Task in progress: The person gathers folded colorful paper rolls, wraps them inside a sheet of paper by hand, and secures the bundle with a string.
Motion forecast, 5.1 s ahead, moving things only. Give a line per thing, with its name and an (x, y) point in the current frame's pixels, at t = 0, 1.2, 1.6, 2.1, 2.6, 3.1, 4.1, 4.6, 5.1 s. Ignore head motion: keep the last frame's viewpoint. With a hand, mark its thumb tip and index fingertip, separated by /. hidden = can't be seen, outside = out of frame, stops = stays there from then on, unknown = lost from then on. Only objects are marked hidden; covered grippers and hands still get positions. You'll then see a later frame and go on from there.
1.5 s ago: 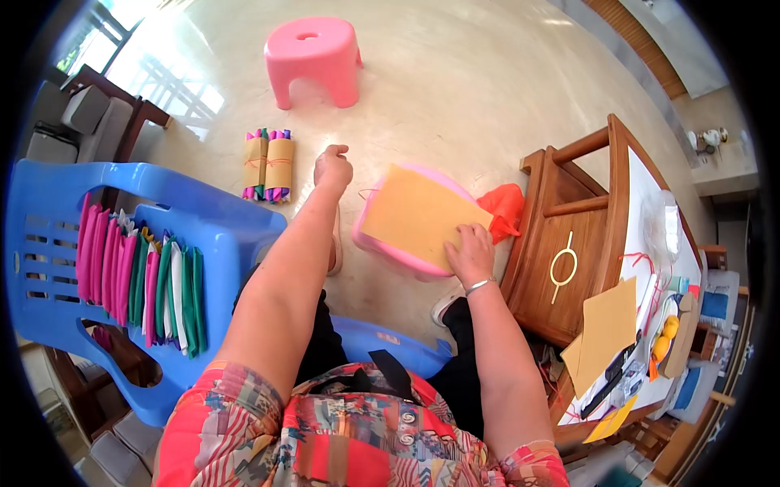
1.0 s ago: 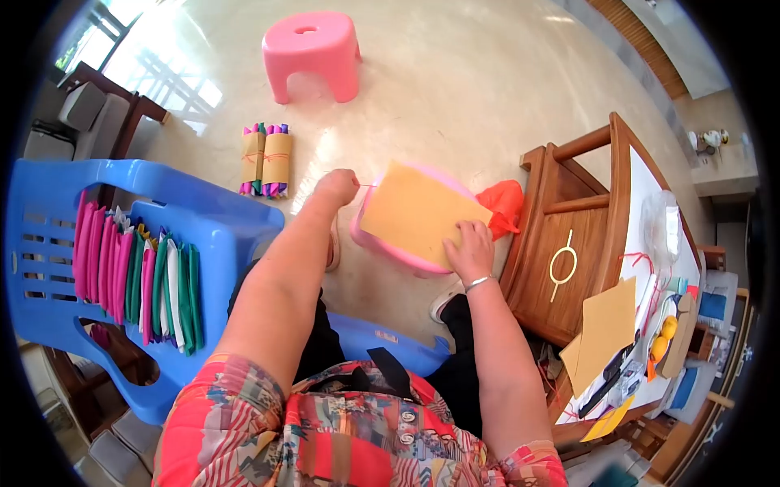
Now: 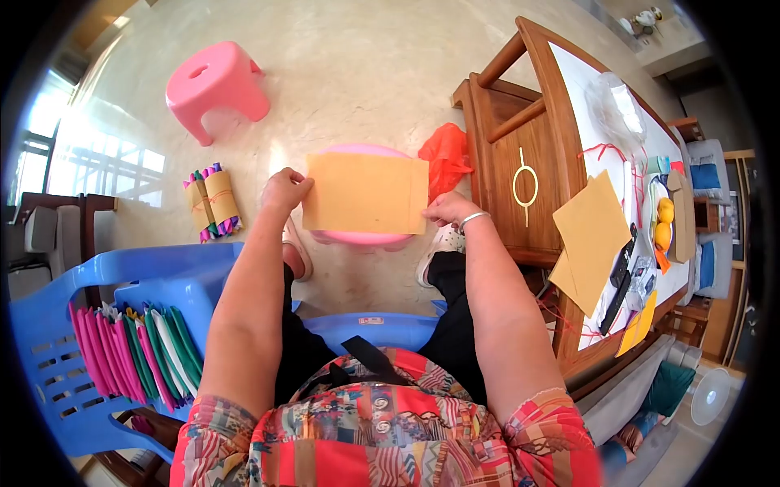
tan paper sheet: (366, 194) (368, 193) (355, 194) (347, 197) (353, 195) stops
pair of pink paper rolls: (152, 363) (152, 363) (152, 363) (152, 363) (140, 354) (150, 360) (188, 350) (184, 350) (196, 323)
green paper roll: hidden hidden (137, 373) (137, 373) (137, 373) (137, 373) (149, 346) (158, 355) (182, 346)
left hand: (311, 181)/(299, 184) (304, 174)/(291, 169) (217, 233)/(218, 241) (157, 383)/(138, 375) (152, 380)/(144, 370) (144, 367)/(146, 350) (158, 369)/(148, 363) (174, 376)/(162, 359) (154, 372)/(150, 364)
right hand: (422, 215)/(430, 218) (428, 205)/(442, 204) (389, 217)/(399, 217) (343, 269)/(347, 263) (337, 276)/(341, 270) (152, 337)/(165, 329) (162, 350)/(167, 338) (157, 345)/(160, 332) (164, 318)/(167, 311)

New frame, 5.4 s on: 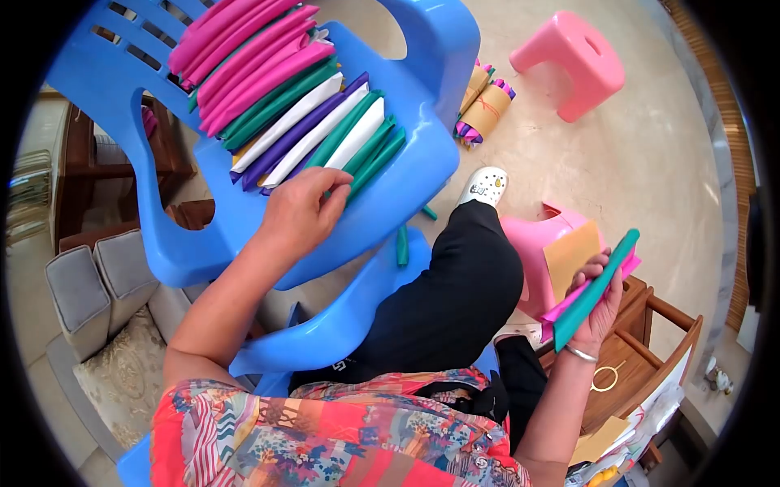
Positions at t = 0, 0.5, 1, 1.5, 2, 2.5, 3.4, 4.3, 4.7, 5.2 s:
pair of pink paper rolls: (585, 296) (584, 323) (596, 347) (583, 349) (581, 337) (597, 319) (591, 290) (592, 295) stops
green paper roll: (596, 290) (574, 319) (583, 340) (573, 328) (567, 318) (581, 304) (578, 281) stops
green paper roll: (402, 246) hidden hidden hidden hidden (470, 196) (579, 270) (581, 272) (588, 285) (565, 274)
left hand: (345, 191)/(344, 179) (417, 254)/(420, 242) (415, 253)/(417, 241) (435, 260)/(430, 248) (449, 253)/(442, 243) (487, 187)/(480, 175) (604, 257)/(606, 234) (594, 267)/(589, 251) (629, 265)/(630, 256) (622, 273)/(619, 261)
right hand: (619, 272)/(608, 250) (594, 308)/(588, 294) (601, 334)/(597, 326) (589, 326)/(587, 320) (581, 314)/(583, 311) (592, 297)/(597, 294) (593, 277)/(593, 276) (598, 297)/(599, 295) stops

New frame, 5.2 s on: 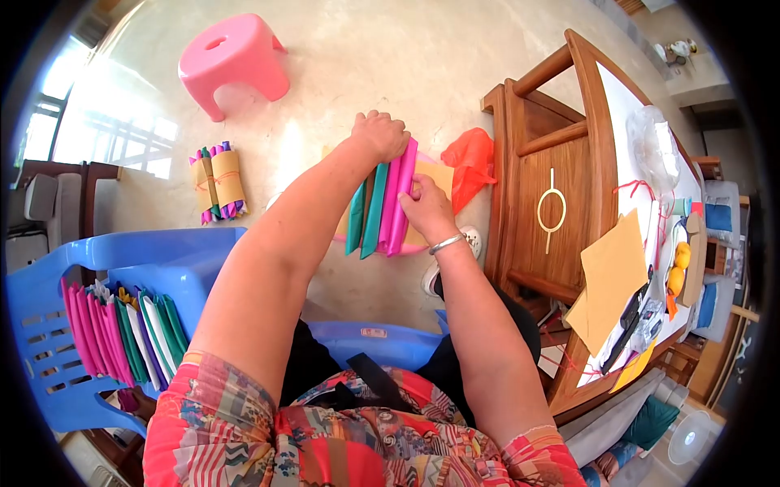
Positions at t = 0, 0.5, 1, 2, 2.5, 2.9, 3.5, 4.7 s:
green paper roll: (357, 213) (357, 194) stops
white paper roll: (163, 332) (163, 332) (163, 332) (164, 337) (163, 347) (196, 345) (205, 339) (193, 333)
white paper roll: (143, 346) (143, 346) (143, 346) (143, 346) (143, 346) (143, 346) (144, 341) (188, 328)
left hand: (405, 135)/(398, 129) (348, 157)/(344, 143) (329, 195)/(327, 180) (170, 378)/(156, 373) (168, 378)/(165, 375) (174, 396)/(175, 386) (155, 380)/(145, 374) (152, 382)/(140, 376)
right hand: (403, 195)/(415, 180) (402, 196)/(415, 180) (413, 192)/(425, 175) (190, 390)/(186, 385) (182, 380)/(177, 368) (156, 366)/(167, 347) (160, 358)/(168, 343) (153, 360)/(161, 332)

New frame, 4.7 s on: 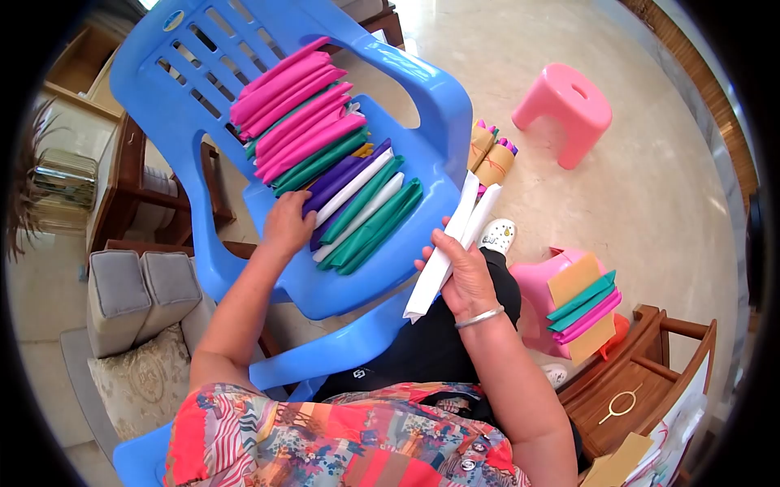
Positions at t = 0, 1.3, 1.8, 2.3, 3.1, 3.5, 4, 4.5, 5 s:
white paper roll: (441, 247) (436, 245) (441, 239) (612, 314) (599, 322) (595, 319) stops
white paper roll: (461, 246) (453, 248) (457, 244) (611, 322) (596, 328) (596, 325) stops
pair of purple paper rolls: (338, 179) (331, 187) (360, 194) (584, 224) (589, 292) (583, 295) (588, 297) (580, 294) (578, 301)
left hand: (314, 211)/(306, 192) (309, 214)/(305, 201) (343, 229)/(356, 213) (586, 264)/(588, 240) (582, 317)/(585, 291) (586, 310)/(585, 292) (588, 309)/(589, 291) (582, 300)/(584, 288) (586, 302)/(586, 285)
right hand: (438, 233)/(443, 220) (433, 234)/(438, 221) (440, 232)/(444, 218) (612, 309)/(615, 302) (599, 314)/(599, 314) (602, 319)/(599, 317) (598, 325)/(597, 318) (597, 328)/(596, 323) (604, 325)/(600, 324)

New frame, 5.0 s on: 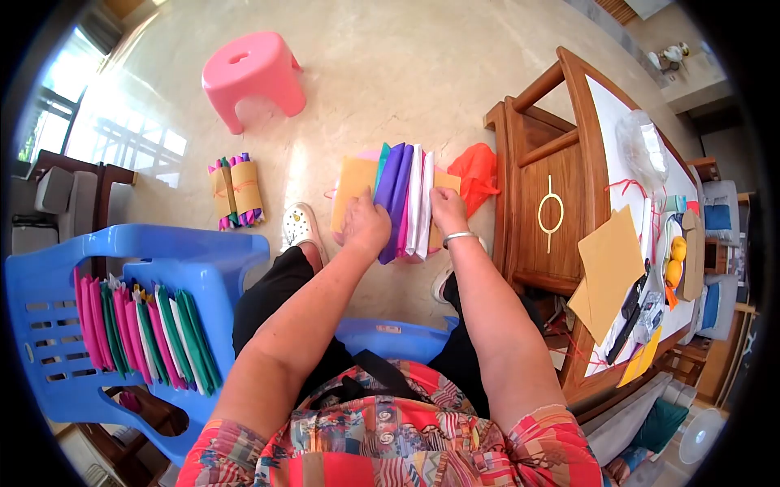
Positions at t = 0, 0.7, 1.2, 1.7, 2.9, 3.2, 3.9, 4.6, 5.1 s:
pair of purple paper rolls: (394, 197) (399, 198) (400, 163) (392, 204) stops
bunch of green, white and purple rolls: (189, 340) (189, 340) (189, 340) (189, 340) (185, 330) (172, 339) (64, 325) (74, 345) (74, 345)
white paper roll: (146, 348) (146, 348) (146, 348) (146, 348) (146, 348) (146, 348) (146, 348) (138, 360) (144, 373)
left hand: (375, 205)/(364, 190) (380, 209)/(374, 205) (374, 206)/(371, 193) (184, 350)/(146, 334) (207, 365)/(170, 344) (192, 366)/(158, 348) (73, 345)/(53, 342) (178, 369)/(159, 361) (192, 366)/(170, 357)
right hand: (431, 190)/(433, 191) (415, 194)/(431, 191) (431, 185)/(434, 196) (436, 173)/(458, 162) (456, 203)/(472, 189) (459, 199)/(473, 185) (458, 220)/(470, 202) (447, 217)/(457, 198) (447, 219)/(456, 201)

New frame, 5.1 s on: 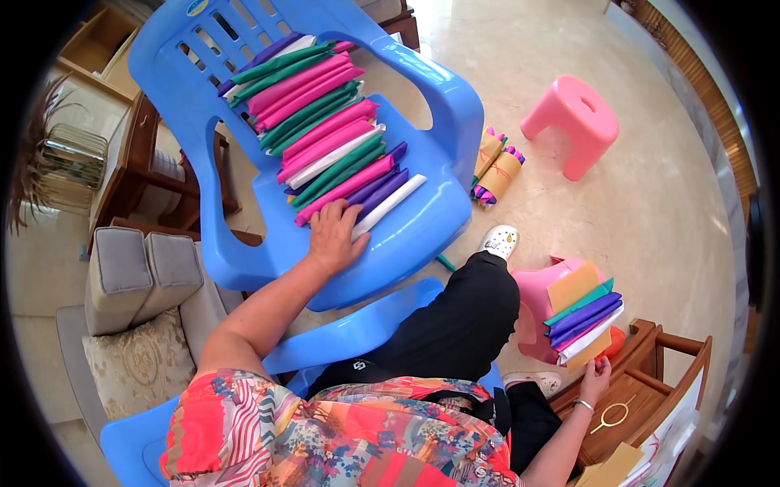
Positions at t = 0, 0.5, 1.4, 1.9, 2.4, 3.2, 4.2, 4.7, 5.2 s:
pair of yellow paper rolls: hidden (364, 178) (364, 178) (354, 182) (367, 187) (366, 196) (618, 325) (610, 325) (600, 332)
white paper roll: (388, 206) (395, 209) (389, 223) (389, 223) (389, 223) (389, 223) hidden hidden hidden
left hand: (365, 234)/(361, 205) (371, 241)/(363, 208) (332, 191)/(331, 193) (334, 196)/(330, 188) (354, 207)/(337, 193) (336, 226)/(332, 220) (594, 351)/(591, 334) (589, 349)/(591, 323) (599, 303)/(601, 287)
right hand: (592, 359)/(602, 355) (590, 358)/(601, 353) (587, 357)/(597, 351) (583, 358)/(589, 353) (580, 358)/(584, 354) (577, 356)/(582, 352) (610, 337)/(603, 333) (600, 335)/(598, 334) (609, 343)/(611, 341)

